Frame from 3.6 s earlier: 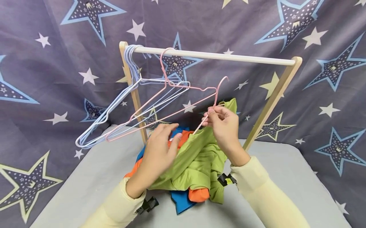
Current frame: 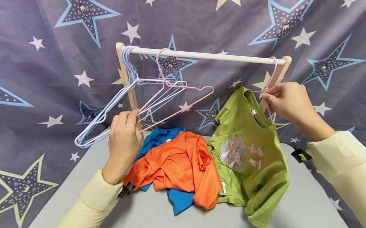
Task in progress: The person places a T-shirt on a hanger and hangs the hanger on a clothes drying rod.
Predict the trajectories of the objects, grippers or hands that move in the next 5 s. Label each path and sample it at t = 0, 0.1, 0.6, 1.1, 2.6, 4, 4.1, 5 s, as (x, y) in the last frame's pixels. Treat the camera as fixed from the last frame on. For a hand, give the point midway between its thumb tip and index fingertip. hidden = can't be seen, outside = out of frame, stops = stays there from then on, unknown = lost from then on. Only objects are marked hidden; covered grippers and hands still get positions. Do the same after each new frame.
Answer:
pink hanger: (165, 90) (165, 90) (167, 90) (168, 91) (162, 105) (167, 120) stops
left hand: (133, 114) (134, 114) (137, 114) (138, 115) (125, 127) (136, 139) (137, 139) (134, 139)
right hand: (258, 96) (257, 97) (235, 102) (198, 120) (173, 138) (190, 136) (192, 135) (201, 123)

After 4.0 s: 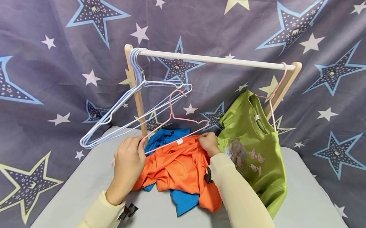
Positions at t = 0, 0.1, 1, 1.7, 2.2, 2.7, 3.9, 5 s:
orange T-shirt: (177, 166) (178, 166) (177, 165) (179, 163) (176, 164) (175, 163) (173, 164) (174, 158)
right hand: (194, 139) (196, 137) (206, 126) (198, 119) (196, 121) (189, 124) (182, 120) (168, 116)

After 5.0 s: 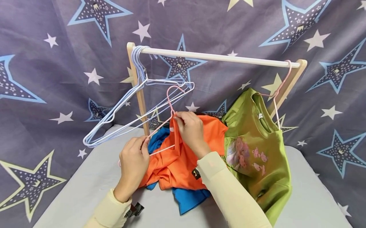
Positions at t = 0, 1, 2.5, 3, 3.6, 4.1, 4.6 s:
pink hanger: (172, 118) (175, 117) (194, 110) (193, 109) (193, 109) (193, 109) (197, 109)
left hand: (144, 138) (147, 138) (144, 142) (158, 147) (161, 148) (169, 150) (160, 151)
right hand: (170, 115) (177, 116) (195, 108) (193, 109) (192, 110) (191, 110) (195, 110)

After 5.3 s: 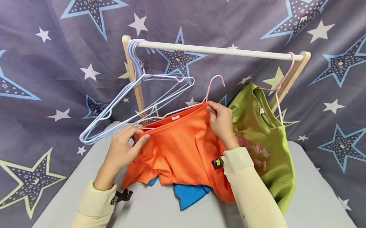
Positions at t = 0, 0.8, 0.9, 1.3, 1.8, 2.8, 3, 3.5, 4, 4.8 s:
pink hanger: (204, 103) (205, 106) (206, 107) (203, 110) (204, 109) (190, 113) (194, 111) (195, 109) (184, 113) (177, 113)
left hand: (143, 138) (141, 137) (141, 137) (146, 138) (145, 133) (150, 133) (144, 135) (151, 132) (163, 124) (157, 121)
right hand: (202, 105) (204, 109) (204, 110) (202, 112) (202, 111) (190, 115) (193, 113) (194, 111) (184, 115) (191, 117)

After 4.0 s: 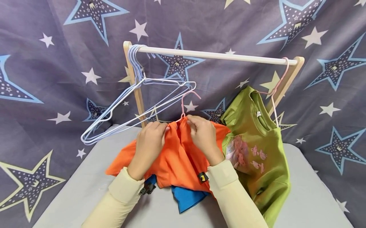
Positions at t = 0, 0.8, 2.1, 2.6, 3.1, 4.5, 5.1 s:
pink hanger: (183, 115) (176, 115) (173, 115) (177, 114) (183, 111) (181, 111) (177, 114)
left hand: (163, 126) (156, 123) (153, 125) (152, 128) (141, 134) (143, 133) (152, 126)
right hand: (183, 118) (190, 119) (195, 120) (195, 120) (201, 118) stops

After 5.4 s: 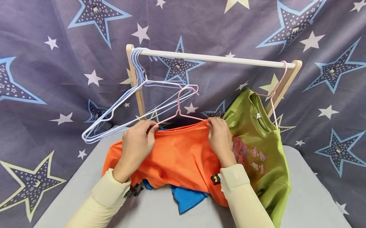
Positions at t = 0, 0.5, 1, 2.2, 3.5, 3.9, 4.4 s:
pink hanger: (179, 114) (177, 113) (184, 98) (182, 87) (181, 92) (183, 95) (190, 105)
orange T-shirt: (175, 157) (174, 156) (173, 146) (172, 138) (175, 140) (175, 142) (176, 148)
left hand: (153, 125) (151, 122) (157, 110) (155, 100) (156, 107) (159, 108) (165, 117)
right hand: (202, 121) (201, 122) (183, 129) (187, 118) (188, 132) (188, 113) (179, 107)

